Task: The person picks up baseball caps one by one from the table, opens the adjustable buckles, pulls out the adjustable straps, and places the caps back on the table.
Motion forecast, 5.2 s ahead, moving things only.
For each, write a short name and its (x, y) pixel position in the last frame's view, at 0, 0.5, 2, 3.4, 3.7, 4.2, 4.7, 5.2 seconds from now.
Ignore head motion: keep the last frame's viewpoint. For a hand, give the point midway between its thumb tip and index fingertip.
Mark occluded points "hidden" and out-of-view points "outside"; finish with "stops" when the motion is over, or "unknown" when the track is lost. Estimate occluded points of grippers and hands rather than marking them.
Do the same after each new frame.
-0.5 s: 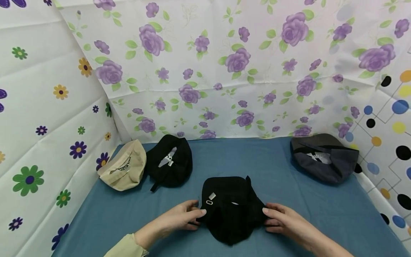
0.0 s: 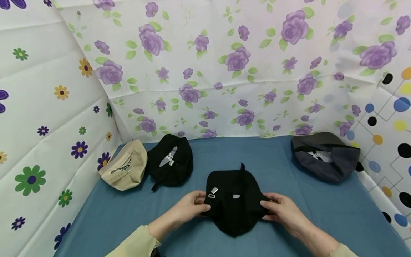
black baseball cap: (234, 202) (261, 164) (267, 158) stops
black baseball cap with silver buckle: (170, 161) (170, 161) (170, 161) (170, 161) (170, 161) (170, 161) (175, 161) (211, 177)
left hand: (209, 198) (233, 158) (223, 146) (161, 180) (148, 182) (150, 183) (162, 182) (193, 190)
right hand: (257, 195) (280, 160) (299, 151) (214, 161) (195, 153) (185, 150) (191, 152) (225, 170)

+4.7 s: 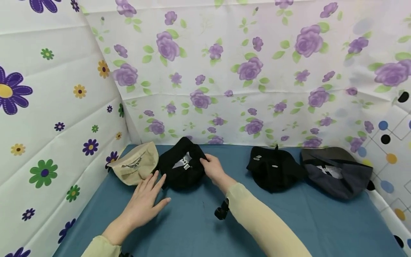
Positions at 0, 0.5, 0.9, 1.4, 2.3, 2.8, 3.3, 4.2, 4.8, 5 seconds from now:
black baseball cap with silver buckle: (182, 164) (218, 183) (235, 210) stops
left hand: (168, 185) (198, 195) (216, 210) (222, 205) (224, 208) (224, 202) (224, 213) (223, 205) (225, 204) (227, 206)
right hand: (198, 156) (232, 177) (251, 209) (253, 196) (242, 206) (246, 204) (244, 204) (231, 201) stops

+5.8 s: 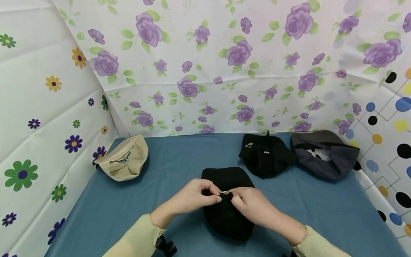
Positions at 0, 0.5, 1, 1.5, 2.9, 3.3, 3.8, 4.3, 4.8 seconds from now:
left hand: (218, 197) (214, 196) (209, 190) (215, 198) (220, 195) stops

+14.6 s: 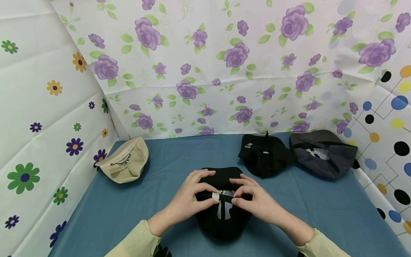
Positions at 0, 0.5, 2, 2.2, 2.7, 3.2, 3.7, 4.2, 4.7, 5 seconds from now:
right hand: (230, 197) (232, 196) (235, 197) (235, 198) (236, 198) stops

